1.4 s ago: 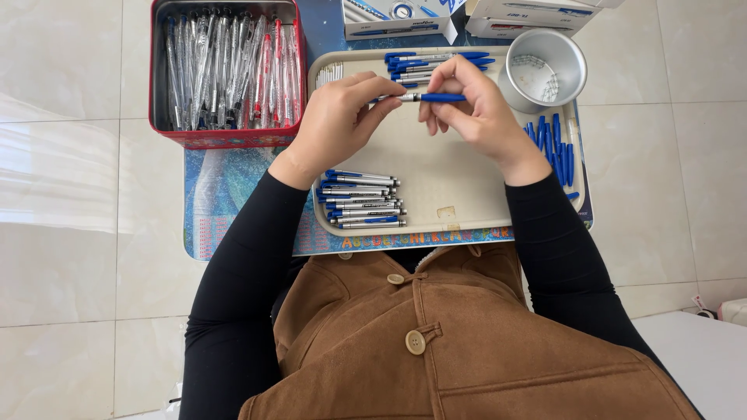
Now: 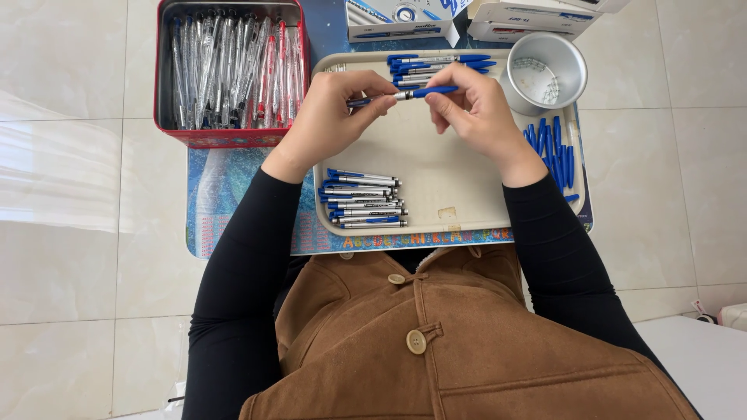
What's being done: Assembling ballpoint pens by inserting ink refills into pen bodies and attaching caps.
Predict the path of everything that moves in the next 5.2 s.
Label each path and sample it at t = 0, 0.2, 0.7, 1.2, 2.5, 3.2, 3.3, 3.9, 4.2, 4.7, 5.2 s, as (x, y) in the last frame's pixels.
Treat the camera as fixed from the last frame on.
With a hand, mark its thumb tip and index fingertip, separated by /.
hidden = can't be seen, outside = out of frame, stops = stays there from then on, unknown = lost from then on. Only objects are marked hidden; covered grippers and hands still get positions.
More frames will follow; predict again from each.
blue and silver ballpoint pen: (403, 96) (404, 100) (405, 100) (404, 100) (404, 104) (407, 112) (409, 113) (349, 104) (329, 99) (344, 106) (406, 76)
left hand: (395, 97)/(397, 99) (392, 100)/(393, 98) (392, 101)/(387, 98) (391, 100)/(388, 96) (392, 102)/(386, 107) (405, 111)/(380, 115) (406, 113)/(380, 116) (288, 44)/(362, 79) (282, 40)/(349, 53) (283, 47)/(371, 85) (280, 47)/(344, 4)
right hand: (426, 97)/(430, 96) (425, 94)/(433, 125) (424, 92)/(425, 116) (414, 112)/(412, 98) (409, 124)/(410, 105) (417, 115)/(412, 123) (418, 115)/(412, 123) (409, 111)/(405, 108) (409, 105)/(409, 109) (376, 159)/(370, 144) (427, 83)/(421, 73)

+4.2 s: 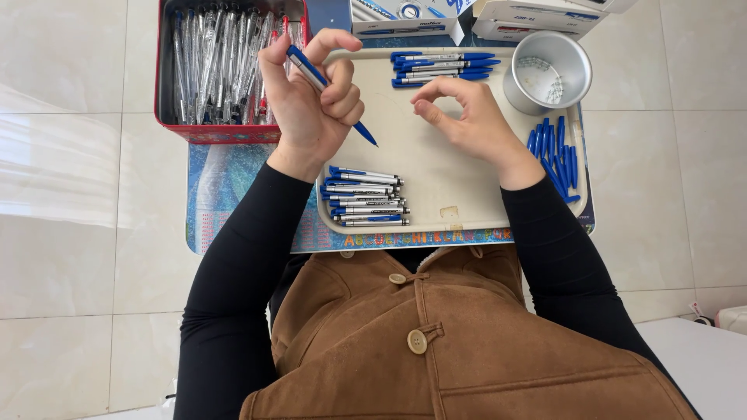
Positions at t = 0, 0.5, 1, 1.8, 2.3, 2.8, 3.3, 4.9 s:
blue and silver ballpoint pen: (333, 96) (348, 102) (410, 74) (443, 85) stops
thin white ink refill: hidden hidden hidden hidden hidden (347, 74) (353, 57) (371, 63)
left hand: (287, 35)/(354, 50) (287, 42)/(376, 82) (285, 42)/outside (353, 80)/(345, 88) (334, 92)/(330, 96) (335, 85)/(334, 95) (329, 70)/(337, 85) (354, 76)/(354, 81)
right hand: (413, 103)/(413, 107) (379, 157)/(373, 142) (431, 81)/(425, 72) (501, 50)/(511, 54) (524, 78)/(535, 80) (527, 71)/(526, 79) (545, 67)/(539, 53) unknown

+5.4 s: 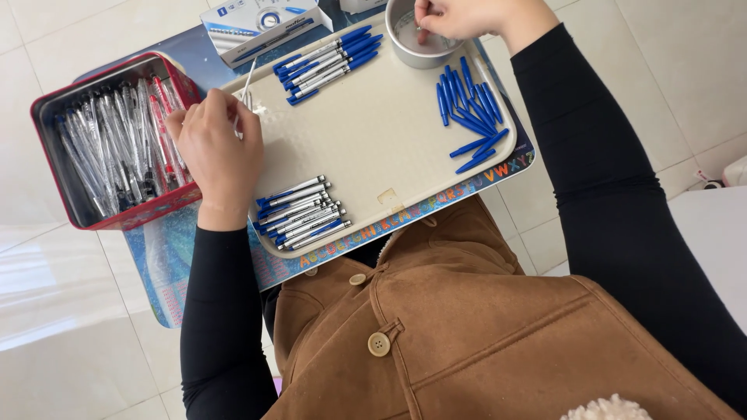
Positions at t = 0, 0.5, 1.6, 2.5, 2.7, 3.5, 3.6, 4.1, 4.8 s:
thin white ink refill: (245, 89) (235, 72) (276, 103) (241, 113) (243, 103) (246, 84) (235, 91) (239, 91) (241, 87)
tiny metal spring: hidden hidden (292, 84) (275, 88) (276, 79) (277, 70) (276, 77) stops
left hand: (231, 104)/(236, 117) (227, 90)/(235, 97) (280, 114)/(280, 107) (276, 99)/(275, 95) (276, 95)/(274, 88) (229, 89)/(243, 80) (216, 95)/(229, 88) (211, 95)/(227, 89) (217, 92)/(232, 84)
right hand: (420, 18)/(423, 33) (386, 10)/(373, 20) (287, 103)/(285, 107) (277, 90)/(273, 83) (278, 79)/(280, 73) (288, 65)/(281, 58) (286, 74)/(280, 66) (279, 79)/(275, 71) (280, 74)/(274, 69)

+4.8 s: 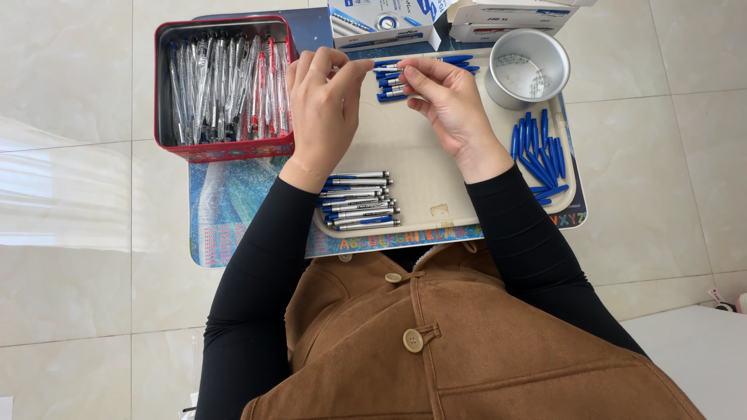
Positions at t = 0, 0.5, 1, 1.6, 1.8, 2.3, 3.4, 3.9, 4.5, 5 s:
thin white ink refill: (371, 70) (380, 82) (383, 80) (377, 73) (380, 76) (383, 74) (385, 84) (390, 86) (393, 103) (471, 41)
blue pen grip cap: hidden hidden hidden hidden hidden hidden (446, 71) (436, 78) (412, 109) (460, 61)
tiny metal spring: (399, 70) (386, 81) (403, 69) (396, 62) (401, 64) (402, 63) (405, 75) (412, 79) hidden hidden
left hand: (355, 67)/(369, 65) (378, 82)/(381, 88) (375, 82)/(378, 87) (367, 77)/(368, 87) (370, 80)/(370, 90) (372, 79)/(372, 88) (378, 84)/(378, 89) (382, 84)/(380, 92) (387, 93)/(391, 101) (380, 158)/(370, 157)
right hand: (405, 70)/(399, 64) (387, 84)/(382, 79) (481, 125)/(487, 128) (437, 107)/(442, 107) (514, 135)/(524, 130) (530, 134)/(546, 140) (459, 70)/(456, 69) (448, 76)/(448, 76) (415, 117)/(406, 103) (452, 68)/(449, 64)

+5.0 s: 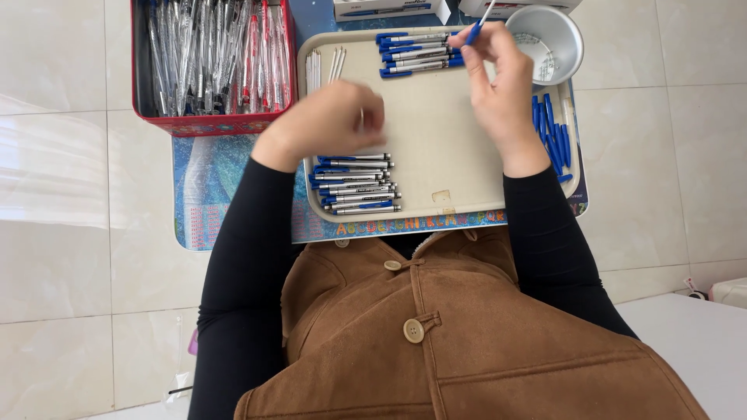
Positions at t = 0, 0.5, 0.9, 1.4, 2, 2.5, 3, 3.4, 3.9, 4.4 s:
thin white ink refill: (487, 13) (453, 15) (445, 19) (410, 53) (406, 58) hidden hidden hidden hidden hidden
blue pen grip cap: (473, 35) (460, 39) (457, 42) (444, 65) (439, 68) (436, 73) (437, 81) (439, 77) (434, 84) (437, 73)
silver pen barrel with blue clip: (356, 156) (366, 148) (371, 129) (358, 46) (358, 46) (385, 74) (390, 75) (391, 76) (391, 75) (388, 70)
left hand: (380, 139)/(370, 138) (376, 149)/(373, 147) (371, 129)/(365, 132) (366, 40)/(364, 43) (357, 39)/(358, 40) (390, 75)/(390, 74) (398, 75)/(397, 71) (398, 76)/(394, 74) (398, 74)/(395, 72) (396, 69)/(393, 67)
right hand: (463, 43)/(460, 38) (458, 48)/(453, 42) (456, 51)/(452, 43) (447, 69)/(435, 59) (444, 73)/(434, 60) (432, 75)/(427, 65) (431, 75)/(428, 103) (441, 65)/(431, 83) (434, 67)/(427, 103) (422, 84)/(429, 63)

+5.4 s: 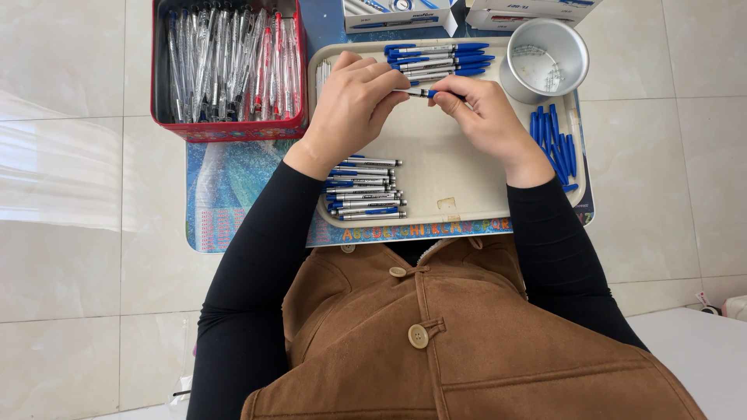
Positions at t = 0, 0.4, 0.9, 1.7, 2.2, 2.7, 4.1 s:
blue pen grip cap: (445, 96) (458, 83) (358, 123) (367, 115) (464, 47) (464, 46) (471, 46)
silver pen barrel with blue clip: (400, 91) (416, 80) (322, 47) (306, 64) (407, 48) (418, 48) (421, 47)
left hand: (407, 88)/(399, 92) (409, 79)/(407, 57) (288, 25)/(346, 21) (255, 29)/(322, 96) (285, 29)/(356, 5) (340, 28)/(354, 17) (335, 98)/(330, 90)
right hand: (435, 93)/(428, 104) (456, 66)/(449, 100) (445, 78)/(436, 100) (422, 105)/(419, 108) (444, 49)/(436, 42) (456, 54)/(457, 39) (534, 67)/(530, 58)

